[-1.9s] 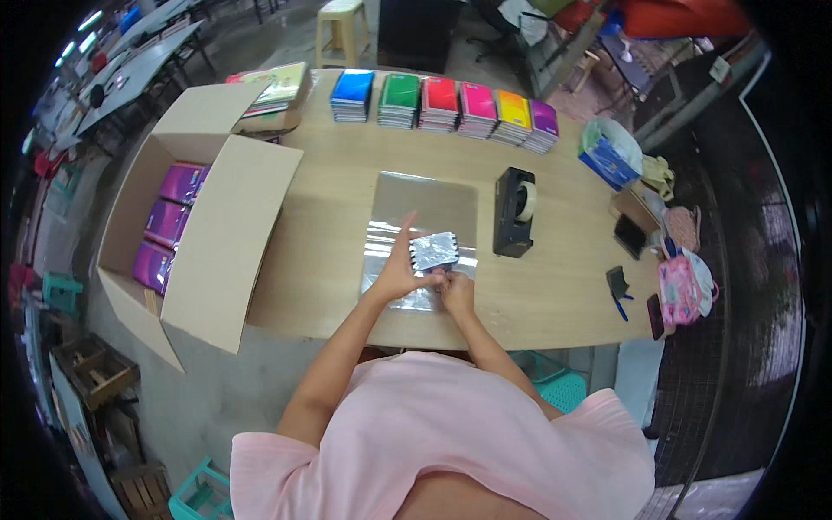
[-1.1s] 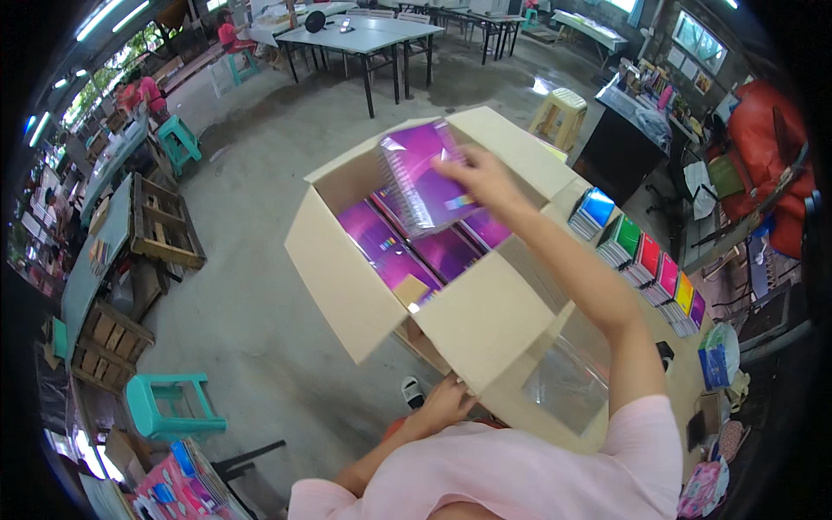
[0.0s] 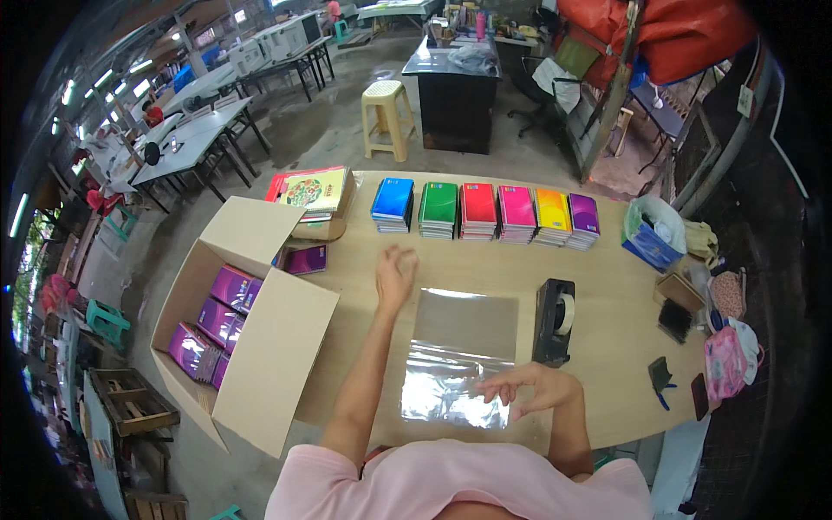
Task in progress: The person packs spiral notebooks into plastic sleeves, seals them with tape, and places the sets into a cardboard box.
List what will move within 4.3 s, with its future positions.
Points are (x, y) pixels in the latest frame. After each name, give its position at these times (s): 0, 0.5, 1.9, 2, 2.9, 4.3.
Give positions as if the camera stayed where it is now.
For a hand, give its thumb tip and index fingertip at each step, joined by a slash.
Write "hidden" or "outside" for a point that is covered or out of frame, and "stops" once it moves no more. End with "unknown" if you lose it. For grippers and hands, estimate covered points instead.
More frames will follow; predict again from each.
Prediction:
set of assorted spiral notebooks: hidden (395, 200) (432, 273) (434, 273) (456, 316) (466, 295)
left hand: (410, 260)/(404, 250) (392, 202)/(369, 197) (414, 266)/(424, 261) (415, 266)/(424, 262) (441, 277)/(456, 278) (454, 284)/(458, 279)
right hand: (509, 424)/(477, 386) (469, 319)/(460, 295) (455, 221)/(468, 215) (461, 219)/(475, 210) (483, 241)/(473, 234) (541, 252)/(535, 231)

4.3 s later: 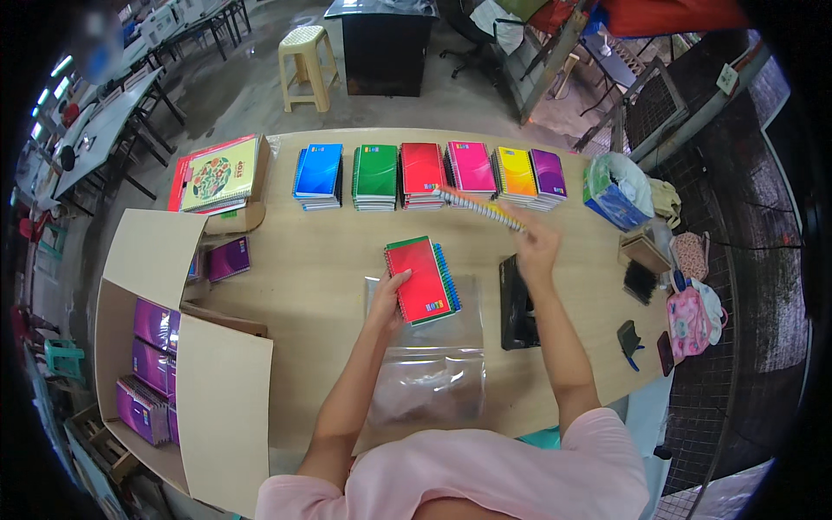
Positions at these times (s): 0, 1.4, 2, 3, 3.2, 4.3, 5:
set of assorted spiral notebooks: (421, 279) (460, 327) (424, 329) (412, 288) (440, 301) (437, 314) (465, 378)
left hand: (406, 270)/(408, 260) (439, 302)/(454, 300) (412, 321)/(422, 312) (398, 279)/(401, 270) (415, 285)/(423, 282) (427, 305)/(423, 289) (450, 430)/(456, 393)
right hand: (512, 230)/(506, 206) (481, 300)/(475, 305) (555, 196)/(556, 194) (489, 251)/(481, 232) (485, 290)/(481, 291) (517, 278)/(513, 257) (469, 352)/(464, 326)

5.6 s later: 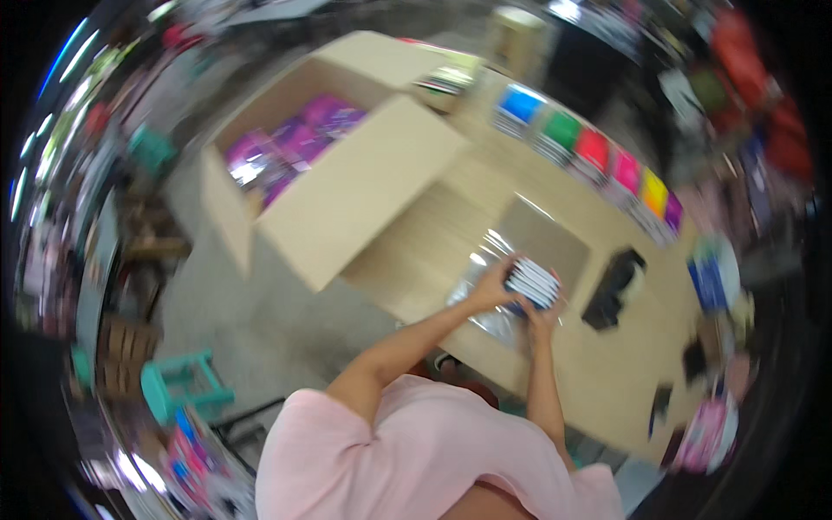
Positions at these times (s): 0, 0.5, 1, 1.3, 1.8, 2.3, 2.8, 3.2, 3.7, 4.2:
set of assorted spiral notebooks: (532, 282) (531, 292) (523, 293) (531, 300) (531, 296) (550, 303) (536, 280) (539, 279) stops
clear plastic wrapping sheet: (520, 266) (520, 266) (520, 266) (520, 266) (520, 266) (520, 266) (520, 266) (520, 266) (528, 287) (529, 286)
left hand: (529, 304)/(523, 256) (521, 317)/(527, 270) (516, 316)/(524, 277) (515, 318)/(530, 274) (519, 318)/(529, 266) (495, 288)/(505, 234) (480, 291)/(505, 233) (485, 290)/(504, 234) (494, 298)/(493, 294) (504, 256)/(514, 249)
right hand: (519, 302)/(554, 272) (520, 311)/(564, 288) (492, 308)/(549, 268) (519, 300)/(553, 291) (529, 295)/(543, 288) (551, 297)/(565, 287) (522, 271)/(539, 261) (528, 269)/(548, 253) (510, 327)/(520, 321) (558, 317)/(562, 316)

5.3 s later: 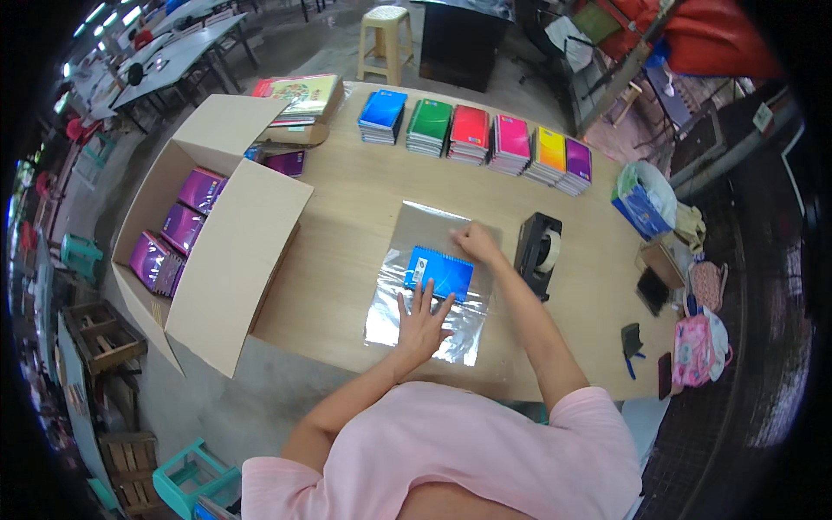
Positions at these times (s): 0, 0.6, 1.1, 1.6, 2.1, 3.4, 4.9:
set of assorted spiral notebooks: (438, 274) (437, 273) (436, 272) (438, 271) (442, 272) (455, 265) (444, 272)
clear plastic wrapping sheet: (438, 270) (435, 255) (434, 261) (439, 264) (442, 273) (455, 265) (444, 272)
left hand: (449, 333)/(452, 294) (447, 330)/(452, 293) (444, 320)/(453, 285) (444, 318)/(455, 284) (444, 313)/(458, 279) (446, 284)/(452, 274) (427, 302)/(435, 273)
right hand: (448, 236)/(456, 241) (461, 232)/(460, 229) (456, 232)/(458, 224) (453, 230)/(457, 227) (454, 247)/(448, 243) (440, 293)/(441, 271) (448, 288)/(487, 258)

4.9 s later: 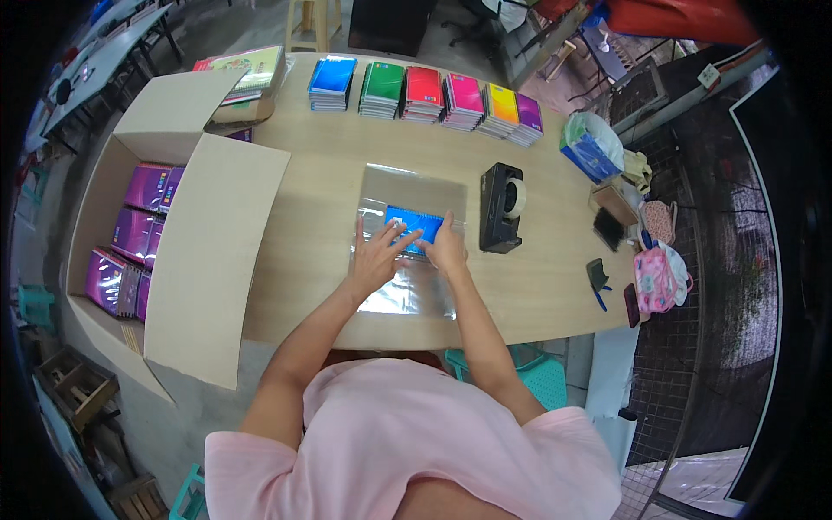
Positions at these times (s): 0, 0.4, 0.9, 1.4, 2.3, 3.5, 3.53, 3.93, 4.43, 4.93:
left hand: (404, 263)/(409, 232) (410, 265)/(405, 262) (418, 277)/(384, 232) (382, 269)/(408, 244) (417, 272)/(411, 245) (418, 247)/(409, 238) (418, 245)/(410, 234) (417, 239)/(407, 213) (420, 246)/(421, 237) (418, 246)/(418, 242)
right hand: (421, 247)/(455, 212) (420, 236)/(429, 195) (412, 265)/(433, 227) (456, 240)/(449, 237) (417, 241)/(433, 176) (417, 238)/(421, 182) (416, 238)/(421, 182) (423, 232)/(418, 218) (516, 227)/(514, 235) (472, 255)/(469, 249)

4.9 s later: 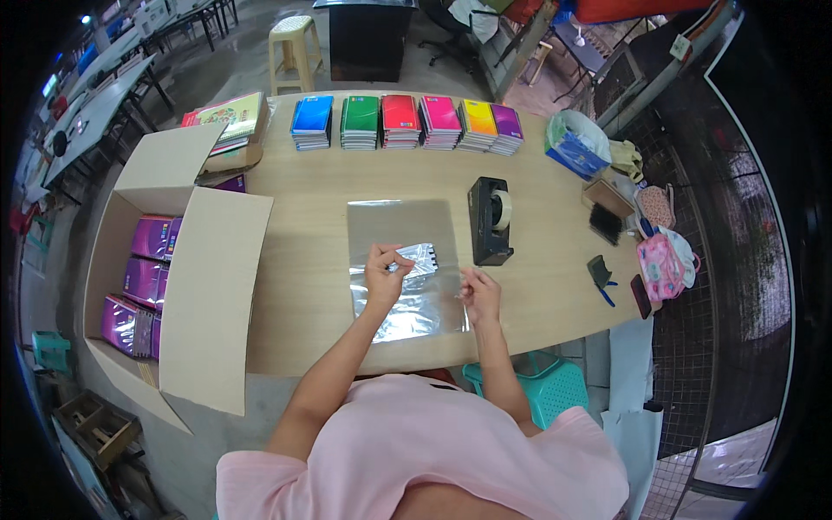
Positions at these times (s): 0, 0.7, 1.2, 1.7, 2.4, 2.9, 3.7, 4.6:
set of assorted spiral notebooks: (412, 259) (418, 256) (423, 275) (431, 263) (427, 272) (416, 278) (416, 278) (424, 278)
clear plastic wrapping sheet: (412, 259) (418, 256) (424, 278) (431, 263) (427, 272) (416, 278) (416, 278) (424, 278)
left hand: (412, 267)/(411, 263) (417, 269)/(409, 212) (400, 289)/(402, 250) (437, 295)/(415, 242) (416, 301)/(425, 275) (397, 314)/(426, 280) (420, 298)/(412, 269) (420, 280)/(416, 266)
right hand: (468, 269)/(465, 264) (411, 298)/(403, 294) (444, 296)/(450, 255) (436, 288)/(444, 245) (454, 236)/(458, 224) (443, 261)/(438, 257) (412, 272)/(412, 218) (427, 291)/(422, 280)

